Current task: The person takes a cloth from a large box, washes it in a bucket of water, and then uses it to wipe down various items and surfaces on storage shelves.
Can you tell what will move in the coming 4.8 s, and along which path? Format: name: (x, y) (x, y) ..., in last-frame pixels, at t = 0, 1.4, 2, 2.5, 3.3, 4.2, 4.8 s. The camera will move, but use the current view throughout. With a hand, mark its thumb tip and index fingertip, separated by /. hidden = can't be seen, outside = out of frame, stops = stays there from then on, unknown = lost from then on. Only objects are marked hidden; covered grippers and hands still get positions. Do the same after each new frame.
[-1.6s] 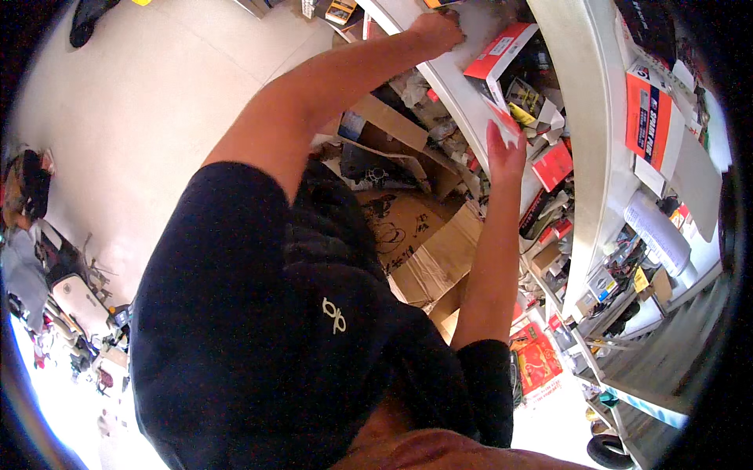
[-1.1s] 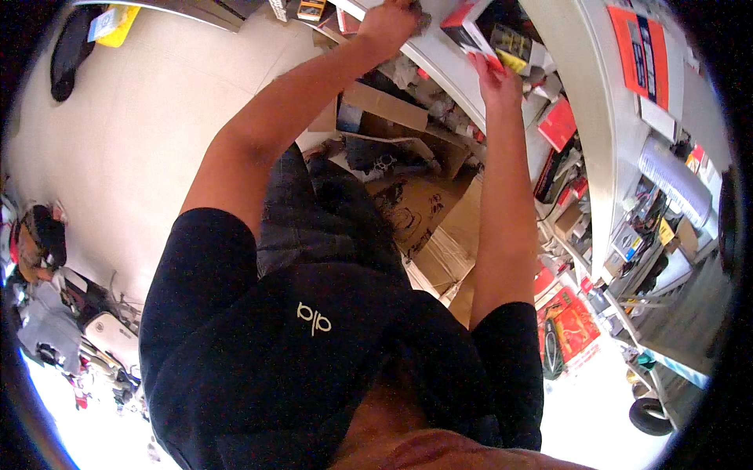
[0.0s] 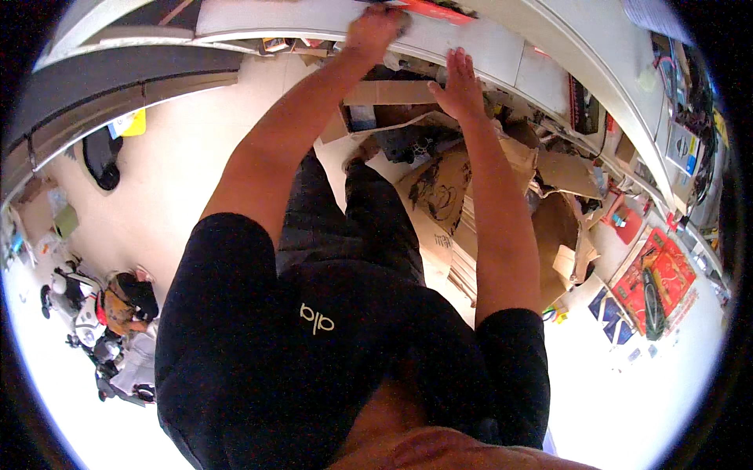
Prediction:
gray cleaning cloth: (397, 20) hidden hidden hidden hidden (321, 10) (343, 5)
open red and white parts box: (438, 9) outside outside outside outside outside outside
left hand: (404, 33)/(406, 19) outside outside outside outside outside outside
right hand: (433, 81)/(453, 50) (445, 30)/(457, 18) outside outside outside (316, 15)/(323, 9) (328, 17)/(331, 15)

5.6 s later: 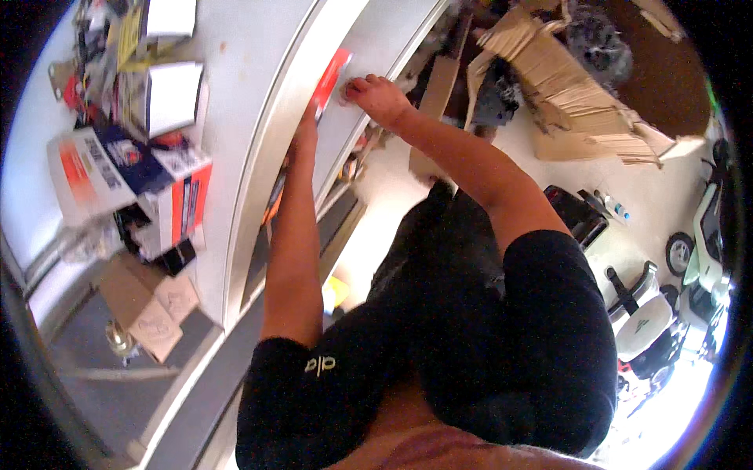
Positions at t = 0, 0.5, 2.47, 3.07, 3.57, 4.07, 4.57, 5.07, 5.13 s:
gray cleaning cloth: (349, 90) (389, 33) (397, 3) (384, 10) (390, 65) outside outside hidden hidden
left hand: (326, 96)/(293, 92) (376, 108)/(362, 80) (400, 21)/outside (401, 24)/outside (392, 78)/(380, 52) (425, 11)/outside outside outside outside
right hand: (369, 92)/(363, 85) (405, 46)/(403, 35) outside outside (398, 6)/(429, 4) (481, 26)/(486, 1) (550, 165)/(548, 149) (554, 187)/(551, 183) (554, 187)/(552, 184)

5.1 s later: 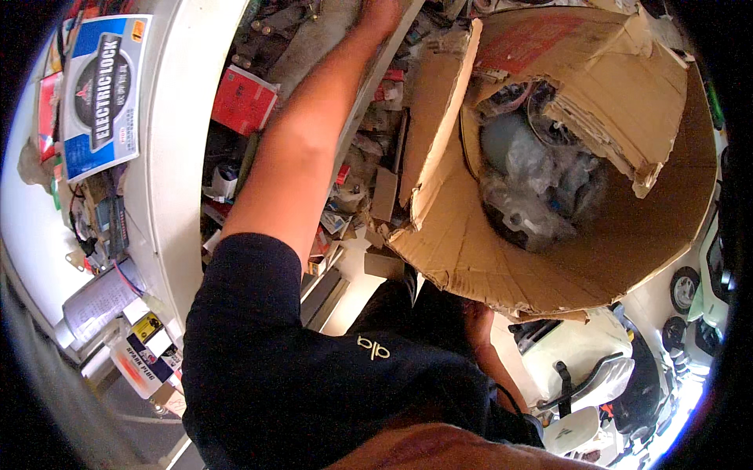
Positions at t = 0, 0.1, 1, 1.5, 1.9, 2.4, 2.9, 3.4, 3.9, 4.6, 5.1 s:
gray cleaning cloth: hidden hidden hidden (376, 55) (378, 54) (380, 53) (362, 23) outside (349, 48) (364, 59) (383, 14)
left hand: outside outside (401, 0)/outside (366, 66)/(380, 55) outside (374, 59)/(381, 52) outside (354, 6)/outside (342, 58)/(354, 42) (349, 62)/(366, 50) (369, 23)/(382, 11)
right hand: (473, 304)/(472, 299) (474, 304)/(473, 300) (475, 312)/(477, 301) (472, 315)/(473, 306) (482, 302)/(482, 295) (481, 316)/(480, 313) (489, 316)/(489, 313) (484, 319)/(484, 317) (483, 322)/(483, 319) (483, 321)/(483, 318) (488, 319)/(488, 315)

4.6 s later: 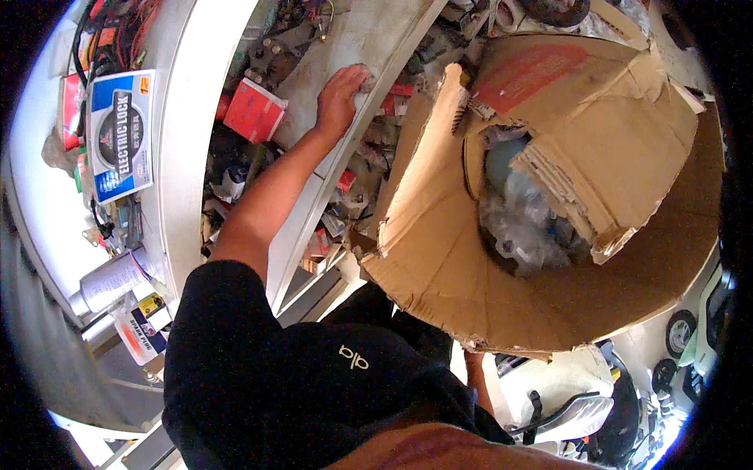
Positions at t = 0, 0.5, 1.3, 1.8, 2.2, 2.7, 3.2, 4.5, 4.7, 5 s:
gray cleaning cloth: (365, 81) (388, 35) (378, 81) (427, 22) (432, 2) (351, 131) (323, 51) (332, 88) (327, 53) (339, 98)
left hand: (350, 84)/(367, 72) (373, 43)/(387, 32) (372, 86)/(391, 73) (416, 19)/(427, 13) (422, 16)/(434, 4) (346, 139)/(359, 122) (315, 72)/(320, 56) (322, 94)/(336, 81) (328, 65)/(337, 51) (332, 105)/(347, 91)
right hand: (469, 338)/(469, 335) (474, 336)/(475, 333) (480, 332)/(481, 328) (478, 332)/(480, 329) (473, 335)/(474, 333) (478, 326)/(483, 320) (481, 328)/(479, 330) (485, 331)/(481, 328) (484, 332)/(480, 329) (481, 331)/(476, 333)

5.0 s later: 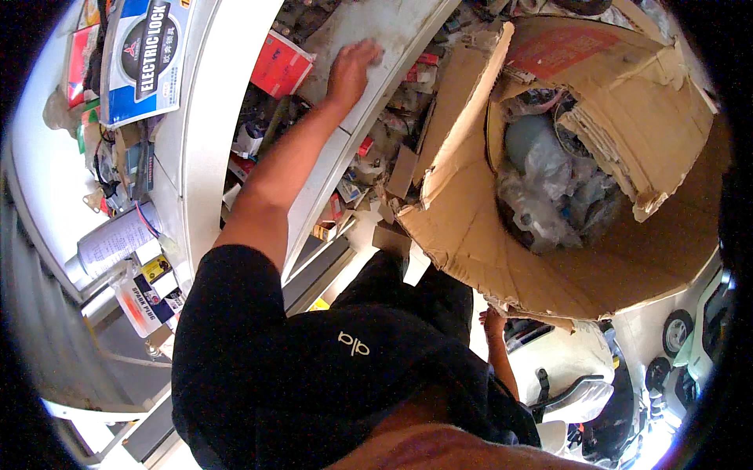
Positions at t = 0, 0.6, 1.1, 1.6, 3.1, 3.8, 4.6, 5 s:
gray cleaning cloth: (372, 54) (386, 32) (399, 34) (436, 4) hidden hidden outside outside
left hand: (364, 61)/(380, 48) (369, 45)/(388, 30) (386, 44)/(398, 32) (433, 9)/(441, 5) outside outside outside outside

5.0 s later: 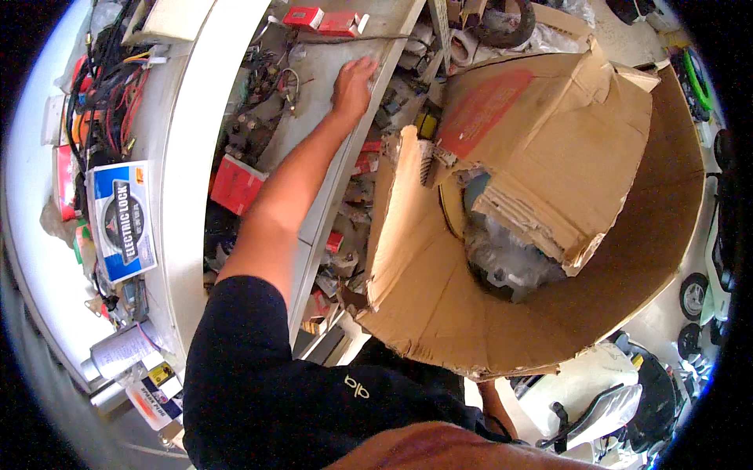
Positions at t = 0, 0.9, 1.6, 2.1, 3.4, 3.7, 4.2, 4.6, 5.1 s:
gray cleaning cloth: (368, 67) (392, 49) (357, 86) (332, 116) hidden (372, 64) (362, 56) (325, 166) (314, 270)
left hand: (361, 79)/(374, 64) (381, 65)/(393, 52) (383, 44)/(386, 38) (333, 115)/(325, 93) (389, 17)/(384, 16) (369, 73)/(374, 59) (364, 30)/(369, 33) (313, 179)/(328, 160) (302, 265)/(309, 261)

